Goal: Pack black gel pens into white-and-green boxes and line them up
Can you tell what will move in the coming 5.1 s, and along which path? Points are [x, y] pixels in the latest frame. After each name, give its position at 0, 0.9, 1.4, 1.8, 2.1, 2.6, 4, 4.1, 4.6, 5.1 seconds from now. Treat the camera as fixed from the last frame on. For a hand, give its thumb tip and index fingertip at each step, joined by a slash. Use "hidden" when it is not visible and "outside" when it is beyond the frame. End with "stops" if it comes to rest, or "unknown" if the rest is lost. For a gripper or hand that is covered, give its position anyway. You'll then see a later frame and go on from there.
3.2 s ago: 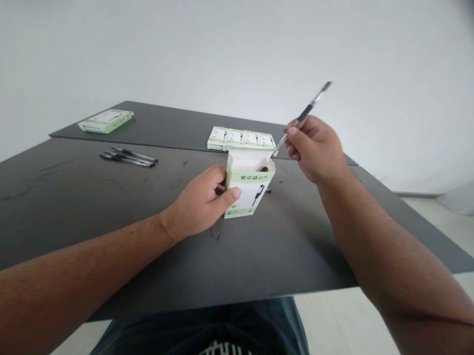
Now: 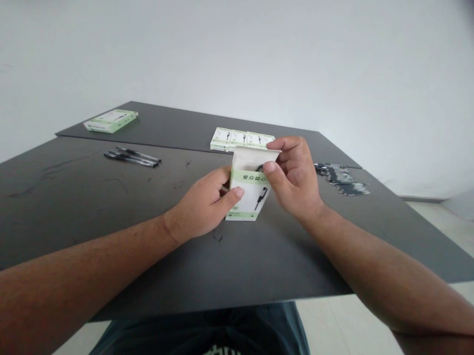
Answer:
left hand: [247, 190]/[250, 178] [235, 182]/[229, 140] [232, 182]/[231, 162] [231, 176]/[234, 170] [231, 181]/[229, 153] [232, 179]/[243, 165] [237, 185]/[246, 176] [238, 184]/[246, 177] [239, 185]/[249, 177] [238, 187]/[253, 172]
right hand: [260, 170]/[264, 154] [244, 183]/[268, 135] [246, 181]/[266, 161] [261, 173]/[267, 162] [263, 176]/[269, 155] [259, 170]/[262, 161] [260, 177]/[262, 177] stops

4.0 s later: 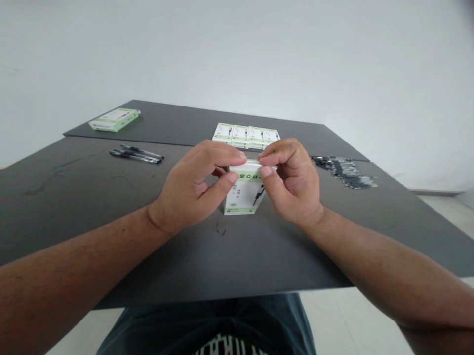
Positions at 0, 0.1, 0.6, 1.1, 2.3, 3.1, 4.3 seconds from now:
white-and-green pen box: [245, 188] [245, 189] [245, 190] [245, 189] [246, 191] [244, 189] [237, 156]
left hand: [238, 178]/[247, 168] [239, 177]/[247, 169] [241, 178]/[250, 169] [239, 180]/[254, 164] [243, 181]/[253, 171] [241, 182]/[250, 168] [230, 171]/[224, 139]
right hand: [261, 170]/[263, 169] [262, 170]/[264, 169] [261, 171]/[264, 169] [262, 169]/[265, 168] [260, 174]/[263, 171] [258, 176]/[259, 169] [234, 177]/[238, 170]

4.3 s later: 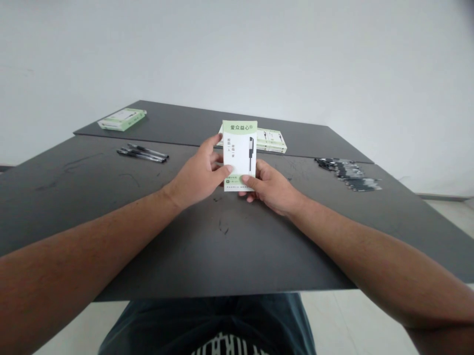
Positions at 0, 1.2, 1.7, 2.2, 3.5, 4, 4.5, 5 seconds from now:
white-and-green pen box: [240, 156] [209, 131] stops
white-and-green pen box: [122, 119] [122, 119] [122, 119] [122, 115] [225, 190] stops
left hand: [233, 171]/[227, 139] [209, 137]/[202, 139] [176, 132]/[159, 122] [144, 122]/[123, 116] [167, 156]/[163, 145] [188, 166]/[185, 166] [206, 169]/[217, 159] [206, 164]/[203, 151]
right hand: [237, 177]/[241, 169] [247, 175]/[246, 160] [248, 178]/[246, 163] [248, 179]/[246, 166] [271, 159]/[274, 147] [267, 162]/[268, 147] [266, 163]/[266, 147] [264, 165]/[263, 148]

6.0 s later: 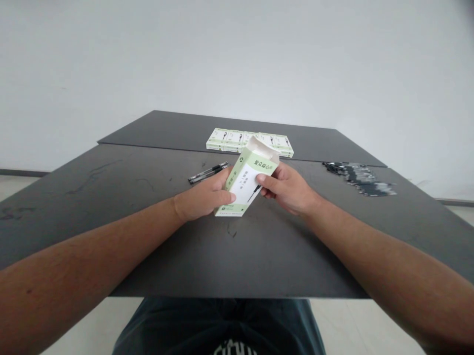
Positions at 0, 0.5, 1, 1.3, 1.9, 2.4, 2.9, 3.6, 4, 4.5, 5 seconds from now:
white-and-green pen box: [247, 178] [279, 221] [277, 218] [274, 211] [249, 179] [249, 180] [249, 181] [246, 180] [253, 192] [258, 195] [258, 195]
black gel pen: [154, 169] [154, 169] [226, 175] [230, 182] [321, 72] [297, 134] [258, 159] hidden hidden hidden hidden
left hand: [243, 203]/[252, 176] [267, 238]/[267, 218] [268, 235]/[266, 216] [261, 225]/[256, 214] [240, 184]/[241, 176] [241, 185]/[240, 180] [241, 187]/[240, 184] [242, 185]/[242, 180] [242, 199]/[248, 190] [244, 202]/[253, 193] [244, 203]/[253, 193]
right hand: [252, 178]/[255, 175] [260, 165]/[260, 161] [238, 175]/[231, 170] [240, 183]/[239, 185] [330, 79]/[340, 68] [292, 133]/[291, 126] [256, 164]/[253, 156] [257, 138]/[252, 135] [245, 162]/[239, 156] unknown

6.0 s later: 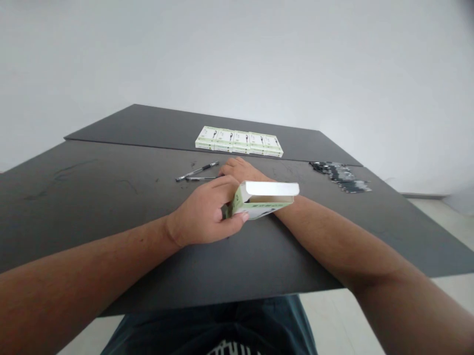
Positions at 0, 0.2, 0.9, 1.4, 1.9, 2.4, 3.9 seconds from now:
white-and-green pen box: [261, 201] [253, 196] [242, 183] [247, 187] [247, 188] [257, 194] [241, 184]
black gel pen: [206, 175] [212, 175] [330, 103] [272, 146] hidden hidden hidden
black gel pen: [198, 172] [198, 172] [198, 172] [198, 172] [198, 172] [198, 172] [299, 132]
left hand: [243, 210]/[242, 207] [238, 203]/[242, 196] [235, 191]/[238, 182] [236, 196]/[233, 190] [237, 197]/[234, 189] [242, 205]/[238, 200] [235, 190]/[235, 183]

